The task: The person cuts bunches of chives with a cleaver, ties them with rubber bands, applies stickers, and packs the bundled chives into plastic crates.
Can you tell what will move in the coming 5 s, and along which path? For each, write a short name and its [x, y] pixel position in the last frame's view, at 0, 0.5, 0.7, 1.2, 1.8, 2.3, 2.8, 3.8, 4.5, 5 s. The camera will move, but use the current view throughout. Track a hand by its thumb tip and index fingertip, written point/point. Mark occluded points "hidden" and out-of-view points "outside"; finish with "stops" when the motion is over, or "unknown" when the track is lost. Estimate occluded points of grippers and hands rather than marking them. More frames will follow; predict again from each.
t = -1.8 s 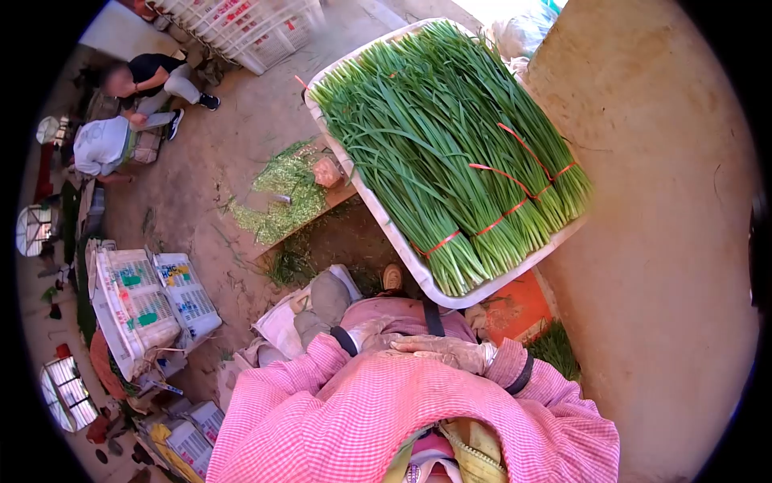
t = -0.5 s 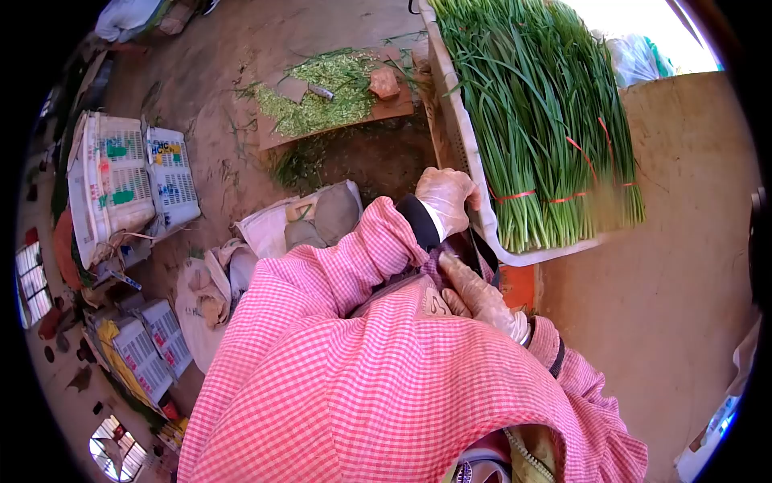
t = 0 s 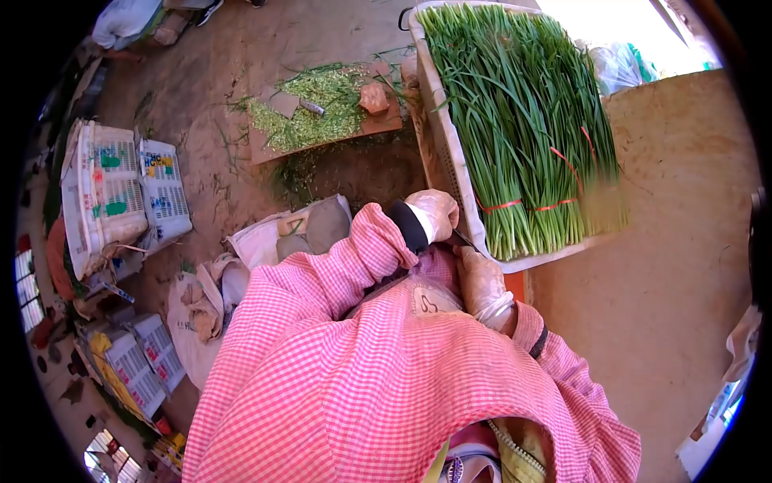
strip of white sticker labels: hidden [428, 249] [463, 224] [452, 205] [464, 227] [470, 222] [483, 240] [479, 230] hidden hidden
small white sticker: hidden hidden hidden hidden hidden hidden [486, 233] [553, 208] stops
left hand: [437, 234]/[448, 225] [414, 229]/[439, 228] [421, 235]/[435, 222] [448, 192]/[457, 199] [491, 224]/[485, 222] [480, 214]/[479, 215] [487, 240]/[482, 232] [489, 219]/[490, 216] [458, 247]/[466, 245] [453, 247]/[456, 228]
right hand: [458, 259]/[457, 250] [445, 265]/[453, 260] [469, 256]/[478, 250] [507, 225]/[510, 195] [497, 218]/[492, 220] [499, 223]/[504, 207] [506, 240]/[504, 236] [574, 236]/[586, 211] [424, 274]/[424, 274] [493, 268]/[491, 257]

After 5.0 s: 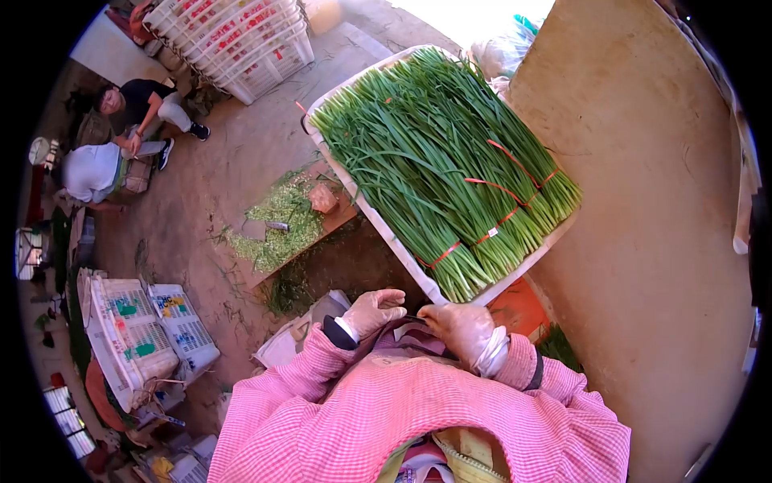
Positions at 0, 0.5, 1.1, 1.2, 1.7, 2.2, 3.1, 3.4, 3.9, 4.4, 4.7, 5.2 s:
left hand: [403, 314]/[404, 295] [453, 271]/[457, 258] [466, 193]/[454, 162] [466, 193]/[455, 161] [468, 188]/[459, 157] [466, 185]/[459, 152] [453, 173]/[446, 144] [452, 172]/[447, 142] [431, 169]/[435, 145] [378, 137]/[381, 116] [298, 86]/[290, 79] [396, 175]/[402, 148]
right hand: [429, 323]/[428, 313] [449, 222]/[442, 215] [447, 122]/[444, 121] [453, 117]/[450, 115] [444, 127]/[439, 128] [386, 61]/[388, 65] [443, 135]/[435, 133] [370, 89]/[360, 66] [417, 129]/[402, 123] [450, 94]/[437, 76] [574, 252]/[577, 245] [522, 317]/[526, 310]

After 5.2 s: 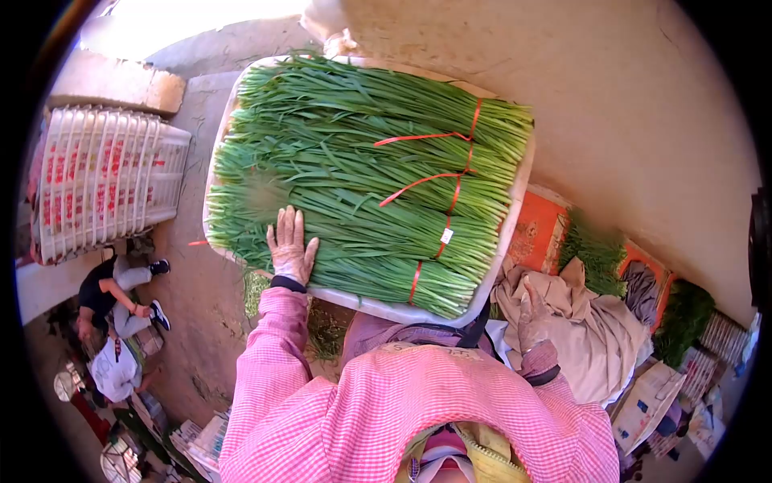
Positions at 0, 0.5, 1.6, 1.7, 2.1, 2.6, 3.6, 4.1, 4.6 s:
left hand: [315, 239]/[298, 210] [345, 231]/[336, 217] [404, 208]/[411, 199] [399, 205]/[400, 199] [403, 220]/[404, 216] [230, 194]/[206, 159] [358, 233]/[352, 187] [467, 145]/[462, 88] [467, 145]/[460, 90]
right hand: [526, 297]/[528, 283] [522, 293]/[526, 276] [476, 314]/[487, 300] [473, 319]/[482, 304] [477, 319]/[483, 303] [500, 324]/[518, 312] [479, 252]/[501, 227] [524, 112]/[530, 117] [517, 135]/[527, 138]

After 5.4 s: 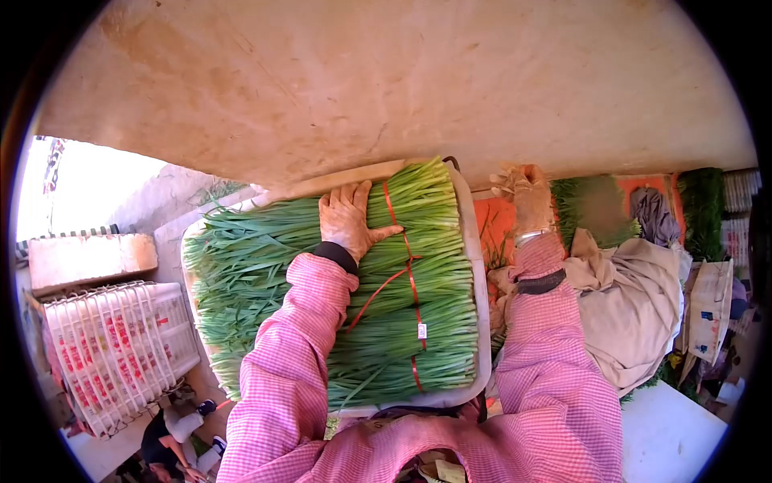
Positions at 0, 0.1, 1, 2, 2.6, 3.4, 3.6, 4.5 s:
left hand: [400, 230]/[365, 180] [399, 230]/[364, 181] [399, 231]/[365, 183] [366, 198]/[360, 186] [224, 237]/[218, 229] [265, 225]/[265, 220] [204, 231]/[197, 220] [262, 231]/[259, 214]
right hand: [513, 170]/[506, 164] [485, 163]/[472, 155] [450, 191]/[461, 187] [408, 191]/[412, 180] [377, 179]/[371, 165] [389, 184]/[379, 170] [385, 184]/[378, 169] [374, 200]/[373, 178]

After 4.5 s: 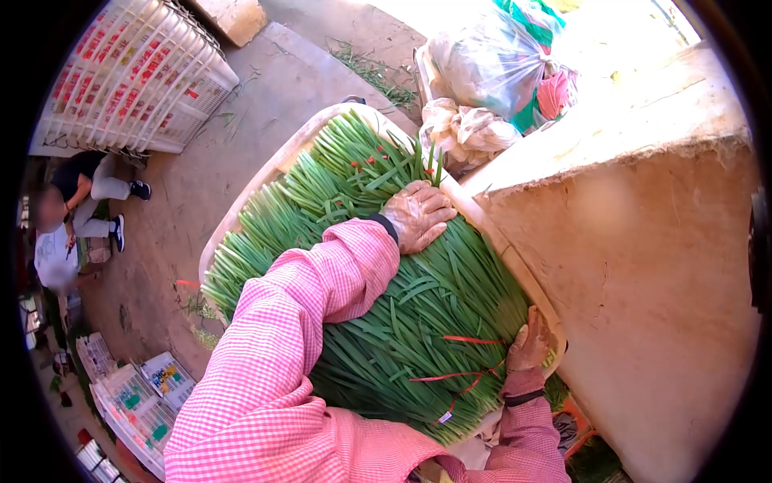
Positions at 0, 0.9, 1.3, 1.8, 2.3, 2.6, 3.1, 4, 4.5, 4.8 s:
left hand: [439, 229]/[452, 213] [320, 445]/[325, 435] [328, 388]/[326, 354] [242, 299]/[242, 278] [258, 252]/[260, 224] [257, 250]/[261, 222] [299, 370]/[318, 357] [313, 410]/[312, 405] [361, 433]/[364, 424] [379, 416]/[382, 406]
right hand: [523, 324]/[535, 306] [310, 185]/[319, 180] [313, 344]/[323, 307] [315, 380]/[324, 359] [381, 460]/[403, 444] [355, 455]/[375, 443] [340, 463]/[356, 457] [405, 469]/[413, 462] [431, 428]/[433, 421] [443, 438]/[446, 435]

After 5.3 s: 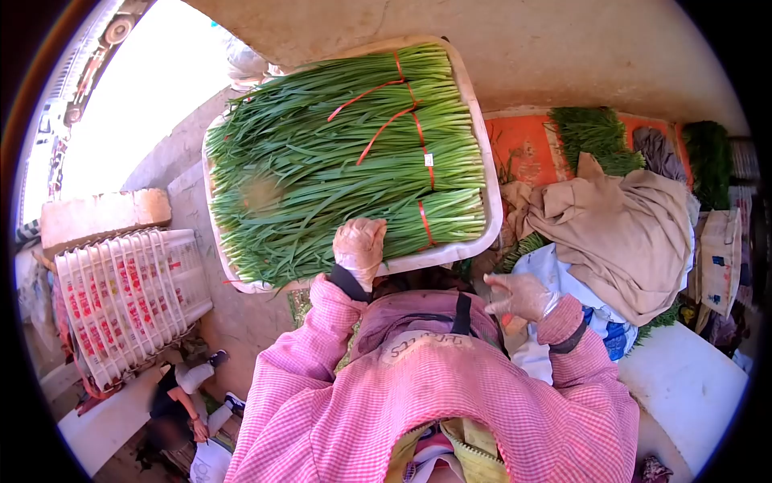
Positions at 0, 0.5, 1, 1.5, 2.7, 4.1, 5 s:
left hand: [383, 229]/[382, 224] [285, 361]/[271, 349] [389, 209]/[383, 205] [369, 224]/[367, 222] [347, 337]/[339, 318] [338, 217]/[308, 206] [271, 96]/[269, 95]
right hand: [487, 295]/[485, 283] [456, 183]/[453, 183] [493, 177]/[494, 177] [507, 286]/[509, 278] [511, 194]/[514, 192] [356, 229]/[352, 190] [344, 199]/[343, 175]

